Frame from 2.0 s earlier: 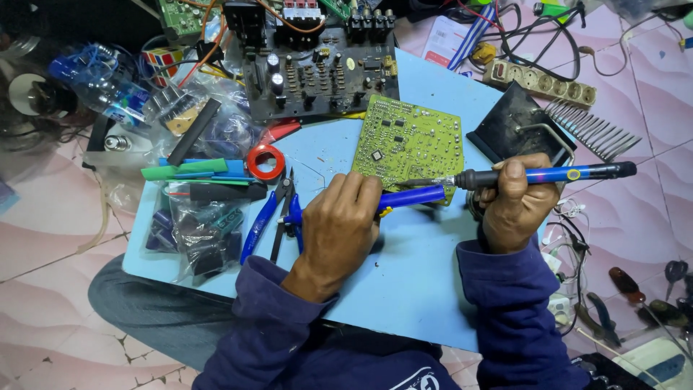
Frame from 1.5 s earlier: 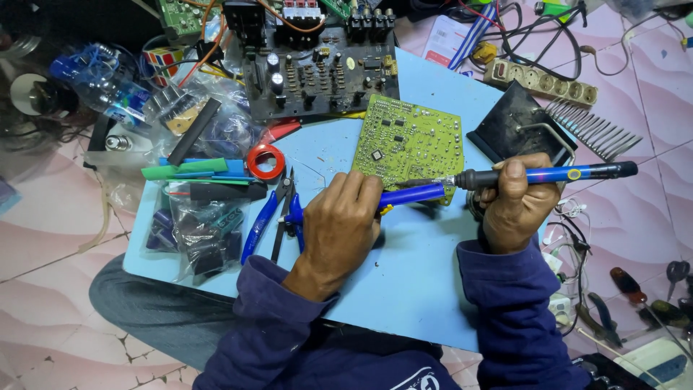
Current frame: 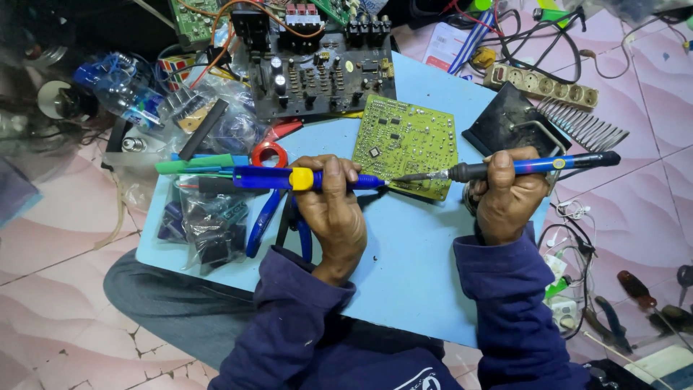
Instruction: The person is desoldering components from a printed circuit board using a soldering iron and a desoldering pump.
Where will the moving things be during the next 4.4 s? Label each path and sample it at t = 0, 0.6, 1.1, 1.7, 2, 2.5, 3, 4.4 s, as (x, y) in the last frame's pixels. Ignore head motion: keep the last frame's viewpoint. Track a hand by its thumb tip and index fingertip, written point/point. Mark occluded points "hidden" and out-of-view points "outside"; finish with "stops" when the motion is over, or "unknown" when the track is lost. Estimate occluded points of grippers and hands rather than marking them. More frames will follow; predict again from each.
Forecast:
blue and yellow desoldering pump: (310, 179) (320, 186) (322, 185) (276, 184) (286, 176) (320, 181) (332, 199) (266, 122)
left hand: (332, 162)/(325, 165) (344, 167)/(336, 170) (349, 165)/(337, 170) (278, 182)/(306, 177) (299, 171)/(301, 146) (356, 165)/(339, 164) (366, 179)/(351, 183) (294, 123)/(297, 86)

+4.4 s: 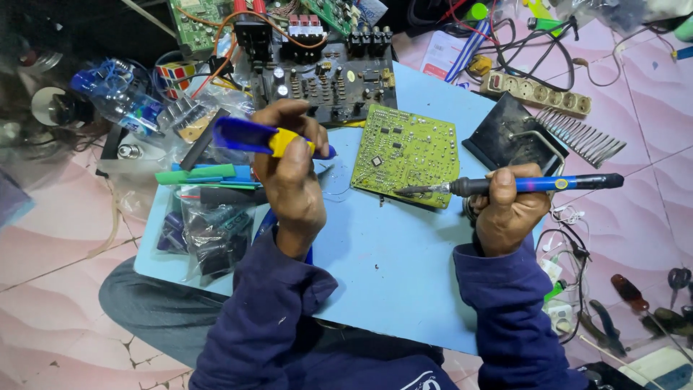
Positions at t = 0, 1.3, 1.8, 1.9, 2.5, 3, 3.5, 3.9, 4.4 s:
blue and black soldering iron: (509, 185) (447, 261) (443, 265) (443, 267) (447, 264) (450, 261) (470, 253) (477, 249) (475, 250)
blue and yellow desoldering pump: (280, 142) (360, 133) stops
left hand: (309, 143)/(311, 105) (396, 146)/(377, 114) (396, 145)/(376, 115) (396, 144)/(376, 114) (394, 143)/(378, 111) (395, 142)/(377, 113) (393, 141)/(377, 115) (392, 140)/(377, 118) (392, 140)/(374, 121)
right hand: (506, 170)/(489, 178) (436, 282)/(457, 265) (432, 286)/(446, 273) (432, 286)/(446, 274) (449, 293)/(444, 276) (449, 290)/(452, 269) (472, 280)/(486, 254) (481, 263)/(491, 248) (479, 258)/(487, 250)

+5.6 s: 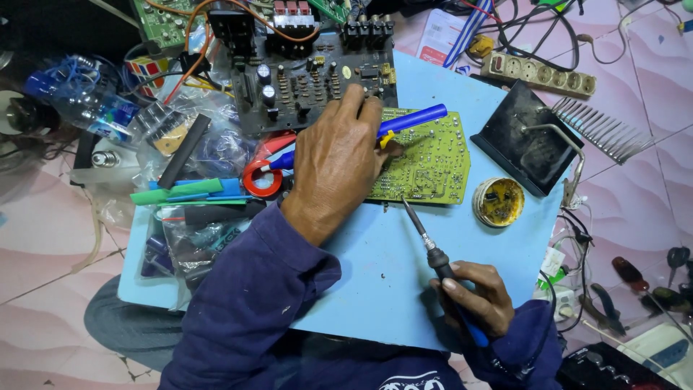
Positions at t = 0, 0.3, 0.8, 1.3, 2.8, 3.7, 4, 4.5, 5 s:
blue and black soldering iron: (446, 275) (449, 274) (447, 271) (457, 268) (469, 264) (465, 264) (458, 269) (462, 265) (461, 263)
blue and yellow desoldering pump: (356, 138) (365, 138) (355, 179) (377, 184) (380, 191) (371, 184) (354, 157) (341, 136) (344, 133)
left hand: (391, 146)/(370, 117) (378, 147)/(369, 123) (363, 189)/(360, 177) (381, 202)/(379, 184) (385, 192)/(382, 189) (376, 186)/(374, 181) (360, 167)/(358, 141) (354, 145)/(343, 116) (372, 147)/(346, 120)
right hand: (437, 302)/(445, 284) (437, 291)/(451, 282) (437, 292)/(449, 280) (447, 283)/(468, 275) (463, 283)/(484, 265) (460, 282)/(479, 266) (452, 284)/(472, 272) (461, 284)/(480, 267) (459, 282)/(477, 266)

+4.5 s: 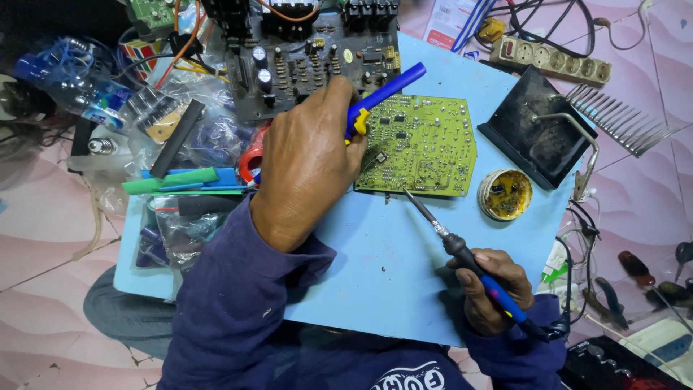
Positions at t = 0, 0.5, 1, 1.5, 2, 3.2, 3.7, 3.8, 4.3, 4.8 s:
blue and yellow desoldering pump: (343, 125) (346, 121) (335, 64) (306, 179) (325, 191) (309, 194) (273, 200) (274, 201) (298, 197) (323, 194)
left hand: (357, 134)/(345, 104) (375, 137)/(348, 108) (362, 91)/(347, 60) (342, 171)/(329, 158) (360, 173)/(351, 174) (347, 192)/(332, 169) (285, 207)/(324, 186) (293, 209)/(321, 180) (337, 183)/(317, 169) (351, 175)/(339, 175)
right hand: (465, 279)/(485, 261) (462, 276)/(482, 261) (463, 274)/(483, 256) (459, 269)/(477, 252) (455, 262)/(473, 250) stops

